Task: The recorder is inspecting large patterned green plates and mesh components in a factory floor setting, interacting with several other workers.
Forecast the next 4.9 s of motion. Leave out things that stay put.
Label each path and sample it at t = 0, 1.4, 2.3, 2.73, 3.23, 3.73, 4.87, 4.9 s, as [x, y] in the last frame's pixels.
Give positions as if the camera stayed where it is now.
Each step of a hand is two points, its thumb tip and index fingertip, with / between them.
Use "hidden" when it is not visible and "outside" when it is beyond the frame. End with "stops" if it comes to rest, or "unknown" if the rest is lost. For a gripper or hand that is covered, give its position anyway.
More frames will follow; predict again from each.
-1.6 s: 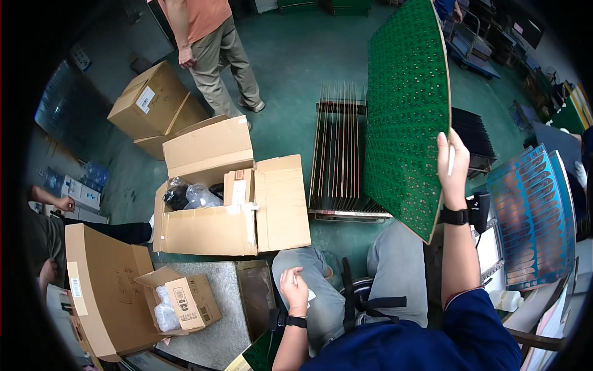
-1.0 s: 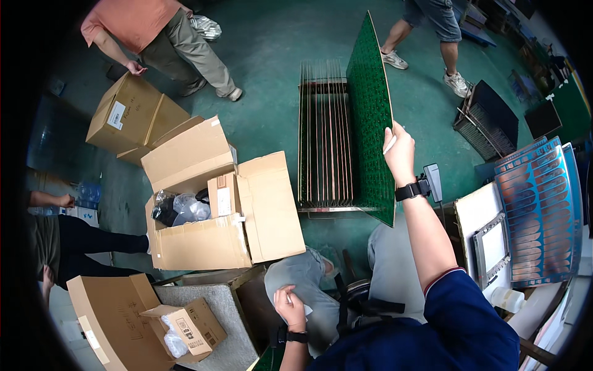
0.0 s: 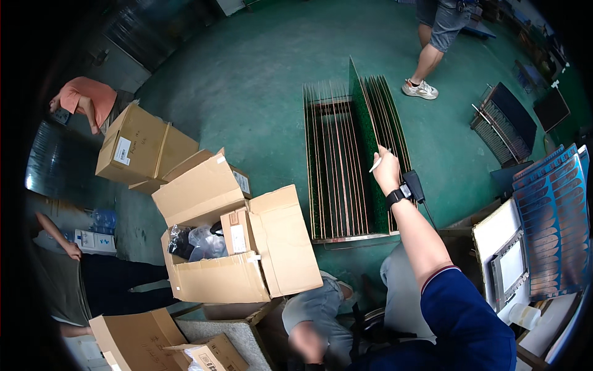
green circuit board panel: hidden hidden [393, 149] [430, 229] [408, 273] [406, 291] [427, 245] [426, 246]
white pen: [376, 164] [367, 175] [461, 136] [556, 260] [538, 263] [534, 264] [561, 248] [561, 250]
white wiping cloth: hidden hidden hidden [321, 337] [314, 369] outside outside outside
left hand: [306, 329]/[310, 326] [312, 327]/[314, 323] [316, 320]/[318, 316] [306, 309]/[318, 297] [279, 339]/[293, 323] [274, 347]/[286, 329] [285, 350]/[300, 354] [286, 349]/[301, 353]
right hand: [376, 154]/[378, 147] [367, 172]/[360, 155] [445, 128]/[450, 135] [544, 232]/[531, 219] [522, 245]/[508, 232] [517, 247]/[504, 250] [557, 216]/[543, 201] [559, 218]/[546, 202]

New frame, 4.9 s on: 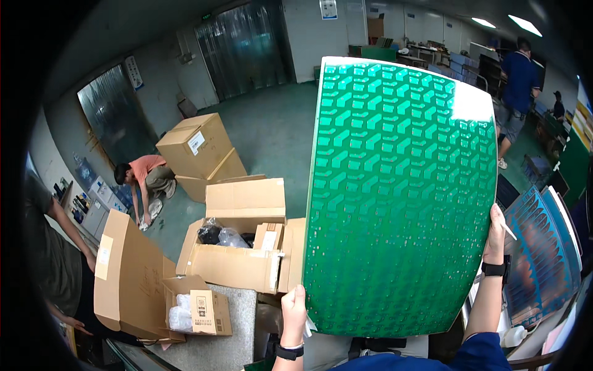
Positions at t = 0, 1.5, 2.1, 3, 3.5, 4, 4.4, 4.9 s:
green circuit board panel: [398, 195] [374, 195] [391, 264] [368, 239] [367, 224] [352, 197] [355, 195] [364, 200]
white pen: [508, 229] hidden hidden [484, 260] [476, 266] [466, 274] stops
white wiping cloth: [309, 326] [276, 290] [277, 288] [278, 285] [278, 288] [287, 298] [288, 294] [290, 290]
left hand: [298, 285]/[304, 300] [271, 243]/[276, 256] [279, 240]/[284, 232] [276, 254]/[276, 236] [274, 259]/[272, 241] [279, 265]/[274, 247] [281, 266]/[276, 247] [286, 259]/[284, 241]
right hand: [494, 205]/[482, 200] [475, 218]/[468, 231] [487, 192]/[484, 180] [468, 254]/[455, 243] [462, 259]/[449, 250] [451, 268]/[442, 259] [454, 275]/[443, 267] [453, 274]/[442, 268]

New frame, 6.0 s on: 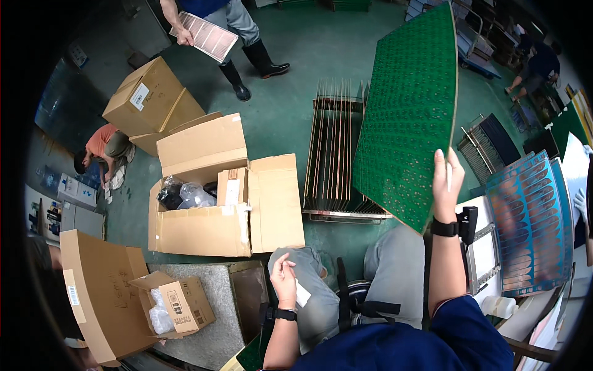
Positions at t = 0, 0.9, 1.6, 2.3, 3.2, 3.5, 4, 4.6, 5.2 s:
green circuit board panel: [410, 121] [374, 128] hidden hidden hidden hidden hidden hidden hidden
copper mesh-pattern panel: [204, 36] [204, 36] [204, 36] [260, 22] [525, 284] [517, 323] [456, 345] [435, 325] [440, 321]
white pen: [448, 176] [383, 143] [316, 115] hidden [536, 354] hidden [464, 364] [440, 339] [448, 333]
white wiping cloth: [301, 294] [298, 298] [303, 300] [300, 298] [306, 275] [306, 272] [300, 273] stops
left hand: [286, 261]/[288, 254] [280, 269]/[284, 263] [285, 269]/[288, 264] [282, 273]/[284, 266] [301, 243]/[305, 238] [301, 241]/[305, 235] [296, 242]/[300, 235] stops
right hand: [441, 151]/[439, 142] [383, 135]/[383, 127] [313, 106]/[317, 101] [301, 52]/[302, 51] [545, 313]/[544, 298] unknown

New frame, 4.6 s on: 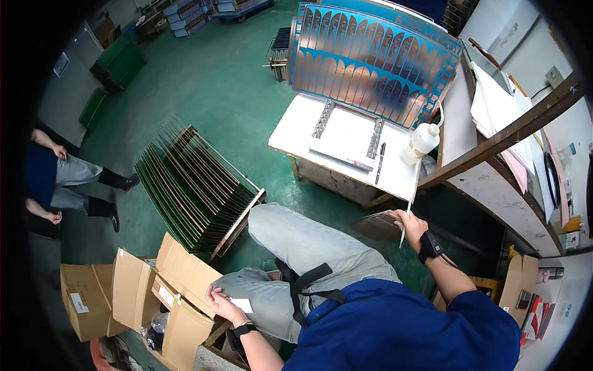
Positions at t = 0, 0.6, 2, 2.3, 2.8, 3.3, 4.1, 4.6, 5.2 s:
green circuit board panel: hidden hidden hidden hidden hidden hidden [177, 143] [163, 197] [152, 191]
white pen: [405, 225] [405, 213] [351, 128] hidden hidden hidden hidden hidden hidden
white wiping cloth: [241, 305] [241, 305] [247, 305] [244, 298] [227, 314] [242, 303] [220, 294] hidden hidden
left hand: [213, 290]/[211, 284] [213, 291]/[211, 284] [218, 290]/[214, 284] [230, 298]/[215, 285] [214, 321]/[203, 315] [235, 307]/[225, 299] [213, 301]/[207, 296] [186, 312]/[197, 304] [188, 326]/[200, 324]
right hand: [397, 224]/[397, 214] [400, 211]/[396, 198] [350, 137]/[363, 139] [339, 136]/[342, 123] [203, 193]/[201, 190] [207, 189]/[207, 184] [238, 47]/[234, 56] [275, 121]/[268, 131] [231, 79]/[216, 89]

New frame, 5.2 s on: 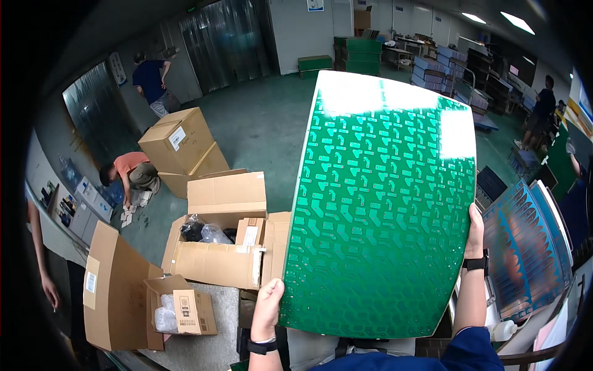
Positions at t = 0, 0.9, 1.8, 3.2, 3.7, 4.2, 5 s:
green circuit board panel: [382, 204] [358, 225] [347, 224] [346, 247] [351, 227] [364, 218] [371, 223]
left hand: [277, 281]/[284, 290] [239, 292]/[240, 280] [234, 289]/[231, 284] [257, 279]/[263, 266] [247, 285]/[252, 275] [239, 287]/[245, 278] [242, 294]/[247, 288]
right hand: [470, 203]/[457, 196] [491, 225]/[481, 222] [495, 205]/[492, 196] [470, 241]/[461, 232] [462, 251]/[457, 241] [456, 255]/[453, 239] [449, 249]/[445, 233]

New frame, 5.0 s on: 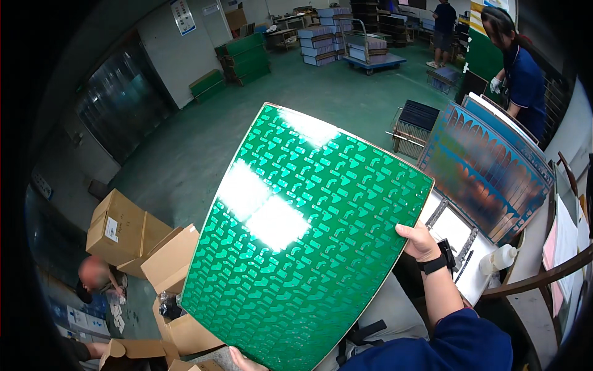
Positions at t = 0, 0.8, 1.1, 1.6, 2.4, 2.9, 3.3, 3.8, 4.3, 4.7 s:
green circuit board panel: [301, 237] [300, 155] [291, 176] [292, 197] [294, 195] hidden hidden hidden hidden hidden
green circuit board panel: hidden hidden hidden hidden hidden hidden hidden hidden [306, 182] [274, 223]
white wiping cloth: hidden [301, 335] [304, 335] [305, 337] [305, 337] [306, 337] [308, 336] [311, 334] [298, 311] hidden
left hand: [232, 352]/[234, 344] [274, 318]/[284, 318] [278, 321]/[286, 321] [279, 326]/[286, 326] [279, 327]/[286, 327] [280, 328]/[287, 330] [284, 329]/[289, 328] [286, 326]/[291, 325] [270, 311]/[282, 304] [299, 316]/[286, 300]
right hand: [398, 226]/[388, 207] [360, 171]/[357, 155] [314, 178]/[313, 167] [305, 195]/[302, 185] [296, 183]/[295, 176] [294, 224]/[292, 213] [292, 226]/[293, 210] [294, 219]/[298, 218] [398, 169]/[388, 171] [382, 238]/[366, 236]

